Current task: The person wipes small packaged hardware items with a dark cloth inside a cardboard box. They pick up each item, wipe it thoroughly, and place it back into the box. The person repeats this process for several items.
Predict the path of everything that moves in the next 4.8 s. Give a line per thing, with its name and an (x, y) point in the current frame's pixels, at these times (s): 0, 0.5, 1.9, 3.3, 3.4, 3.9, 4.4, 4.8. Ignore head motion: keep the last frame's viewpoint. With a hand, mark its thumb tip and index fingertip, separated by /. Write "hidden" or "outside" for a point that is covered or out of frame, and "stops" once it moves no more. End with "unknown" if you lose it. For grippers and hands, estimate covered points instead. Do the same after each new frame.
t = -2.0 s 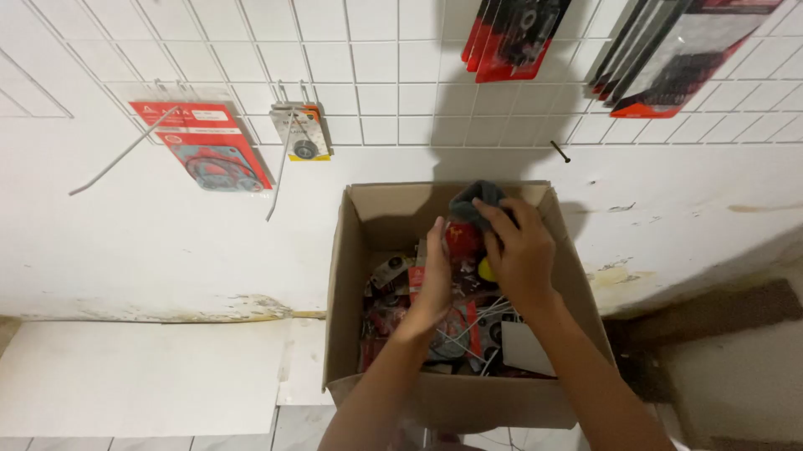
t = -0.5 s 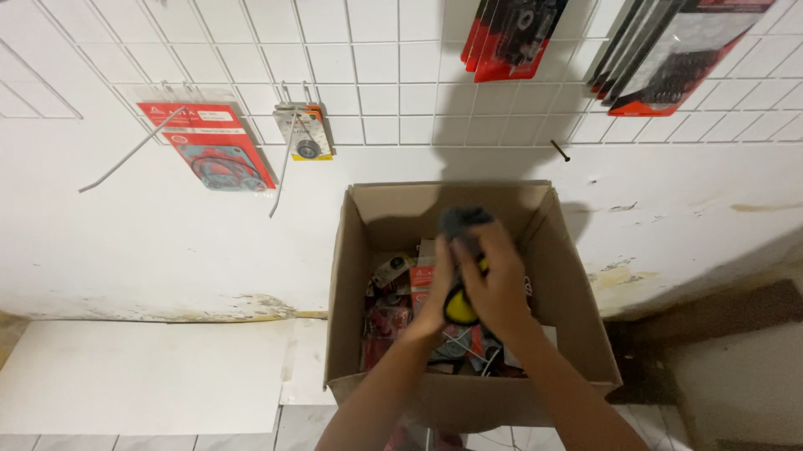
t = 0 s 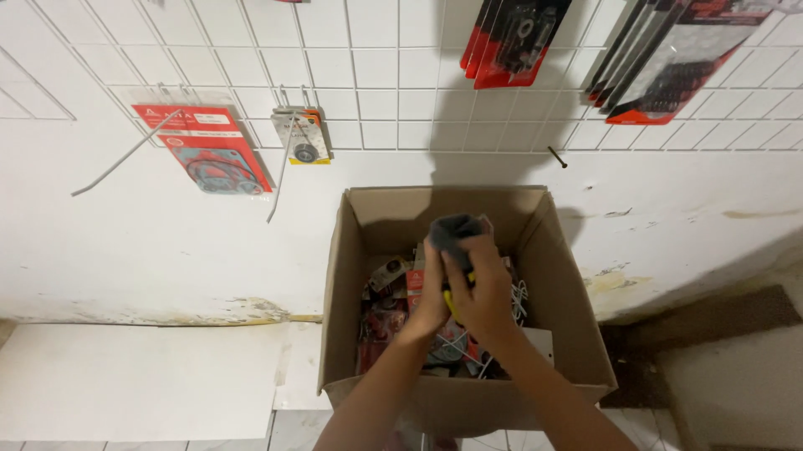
dark gray and yellow cloth: (453, 243) (462, 230) (437, 264) (488, 244) (477, 265) (459, 284) (449, 266) (457, 270)
small red and clear hardware blister pack: (482, 233) (451, 253) (458, 234) (456, 246) (452, 242) (447, 240) (456, 238) (461, 240)
left hand: (432, 235)/(446, 219) (437, 209)/(446, 203) (410, 221)/(453, 196) (438, 190)/(467, 182) (410, 200)/(451, 199) (399, 209)/(454, 204) (419, 209)/(464, 221) (427, 191)/(471, 212)
right hand: (446, 253)/(450, 246) (461, 247)/(467, 231) (440, 291)/(432, 276) (504, 276)/(493, 252) (489, 298)/(486, 277) (480, 307)/(473, 287) (474, 282)/(452, 274) (466, 296)/(440, 285)

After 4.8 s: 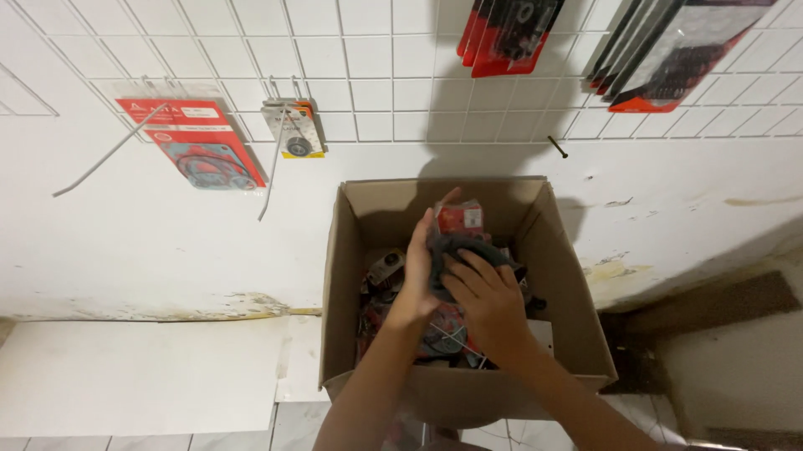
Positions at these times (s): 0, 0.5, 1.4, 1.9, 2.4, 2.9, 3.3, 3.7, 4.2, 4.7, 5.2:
dark gray and yellow cloth: (457, 258) (505, 244) (456, 236) (484, 241) (453, 269) (451, 277) (480, 218) (481, 216) (454, 216) (479, 208) (493, 214)
small red and clear hardware blister pack: (460, 227) (456, 237) (474, 213) (450, 228) (444, 224) (442, 225) (454, 240) (460, 242) (455, 254) (459, 239) (464, 242)
left hand: (426, 177)/(471, 199) (414, 204)/(446, 188) (427, 202)/(460, 188) (416, 206)/(450, 182) (391, 188)/(442, 191) (401, 206)/(428, 188) (429, 204)/(461, 187) (442, 213)/(479, 193) (452, 204)/(450, 202) (430, 183)/(449, 193) (422, 193)/(463, 200)
right hand: (465, 284)/(439, 273) (528, 265)/(506, 240) (482, 260)/(451, 235) (507, 263)/(483, 232) (474, 291)/(445, 266) (471, 294)/(443, 281) (501, 235)/(474, 214) (502, 245)/(478, 213) (475, 245)/(443, 212) (503, 228)/(472, 202) (506, 224)/(490, 199)

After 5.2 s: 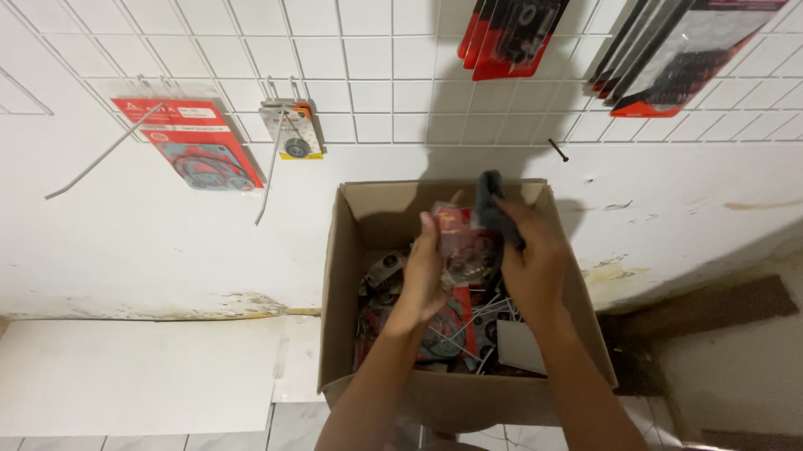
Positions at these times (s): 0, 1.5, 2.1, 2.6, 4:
dark gray and yellow cloth: (496, 215) (516, 267) (478, 271) (448, 251) (445, 250)
small red and clear hardware blister pack: (465, 243) (444, 234) (465, 227) (468, 225) (449, 218)
left hand: (424, 194)/(465, 201) (432, 214)/(421, 186) (461, 228)/(467, 209) (434, 214)/(467, 204) (414, 180)/(455, 199)
right hand: (509, 225)/(493, 201) (526, 252)/(527, 236) (464, 301)/(476, 256) (459, 292)/(448, 251) (484, 287)/(448, 253)

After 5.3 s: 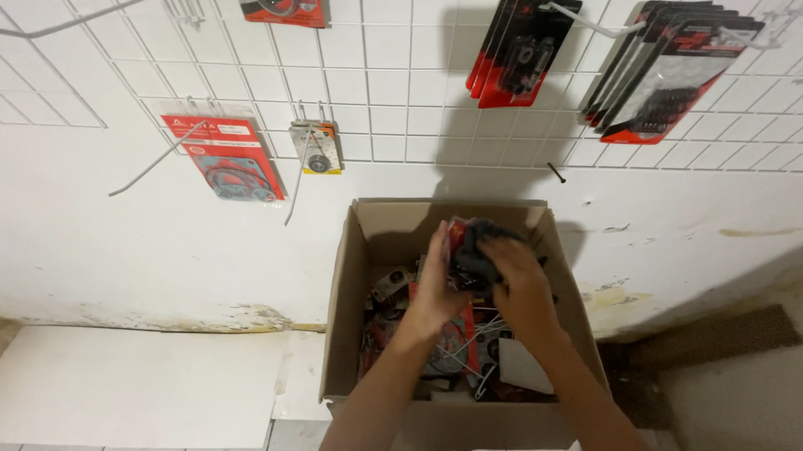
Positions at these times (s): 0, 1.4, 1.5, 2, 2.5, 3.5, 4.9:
dark gray and yellow cloth: (479, 254) (449, 253) (451, 239) (461, 212) (467, 220) (458, 258) (485, 240)
small red and clear hardware blister pack: (457, 247) (474, 236) (477, 226) hidden hidden (466, 229) (463, 255)
left hand: (455, 241)/(468, 219) (435, 225)/(461, 229) (443, 239)/(456, 212) (449, 232)/(480, 230) (449, 222)/(480, 229) (439, 192)/(451, 209) (464, 206)/(477, 217)
right hand: (501, 280)/(480, 240) (452, 284)/(446, 257) (457, 271)/(454, 241) (457, 233)/(460, 206) (467, 234)/(471, 215) (469, 283)/(467, 246) (484, 261)/(484, 234)

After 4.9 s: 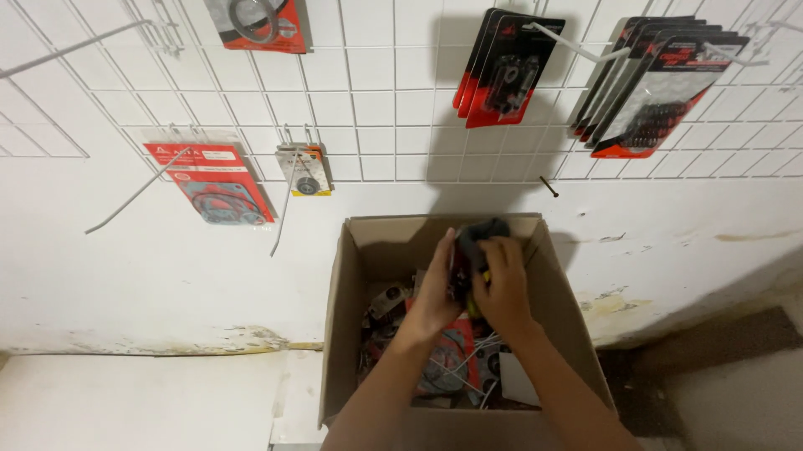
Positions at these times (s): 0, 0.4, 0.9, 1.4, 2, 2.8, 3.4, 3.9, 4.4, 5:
dark gray and yellow cloth: (479, 251) (468, 264) (446, 280) (452, 271) (478, 262) (483, 261) (451, 283) (457, 276) (471, 260) (451, 271)
small red and clear hardware blister pack: (458, 267) (451, 268) (464, 252) (458, 245) (458, 268) (459, 254) (460, 245) (471, 246) (446, 247) (456, 243)
left hand: (456, 218)/(470, 227) (448, 219)/(464, 231) (434, 220)/(449, 231) (431, 220)/(449, 224) (460, 213)/(473, 228) (475, 223)/(480, 238) (431, 208)/(450, 219) (442, 219)/(467, 233) (417, 205)/(454, 211) (425, 221)/(457, 230)
right hand: (479, 271)/(478, 244) (468, 272)/(468, 251) (444, 306)/(442, 287) (470, 300)/(455, 278) (488, 268)/(489, 231) (486, 251)/(491, 241) (452, 303)/(446, 285) (453, 288)/(456, 273) (476, 275)/(474, 256) (472, 296)/(450, 273)

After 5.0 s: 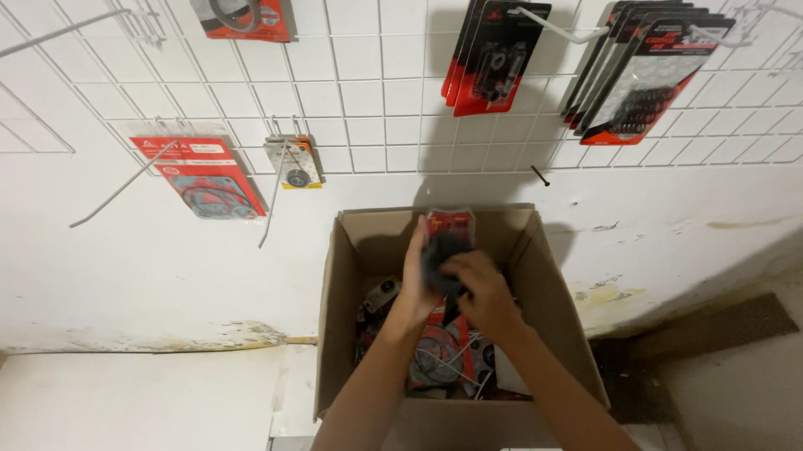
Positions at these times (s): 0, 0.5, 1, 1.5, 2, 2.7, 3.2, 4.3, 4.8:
dark gray and yellow cloth: (444, 263) (480, 257) (473, 258) (457, 268) (500, 281) (470, 248) (493, 229) (489, 233) (474, 253)
small red and clear hardware blister pack: (449, 234) (459, 248) (459, 237) (459, 228) (474, 239) (464, 220) (463, 244) (456, 238) (440, 223)
left hand: (418, 213)/(450, 222) (455, 208)/(467, 223) (460, 223)/(470, 234) (435, 218)/(453, 215) (457, 222)/(430, 199) (436, 218)/(453, 215) (453, 227)/(465, 221) (445, 218)/(453, 211) (409, 219)/(420, 209)
right hand: (466, 287)/(444, 265) (493, 257)/(495, 232) (469, 254)/(474, 242) (456, 263)/(461, 247) (487, 258)/(507, 241) (455, 273)/(451, 243) (503, 249)/(481, 213) (503, 264)/(473, 225) (474, 296)/(448, 260)

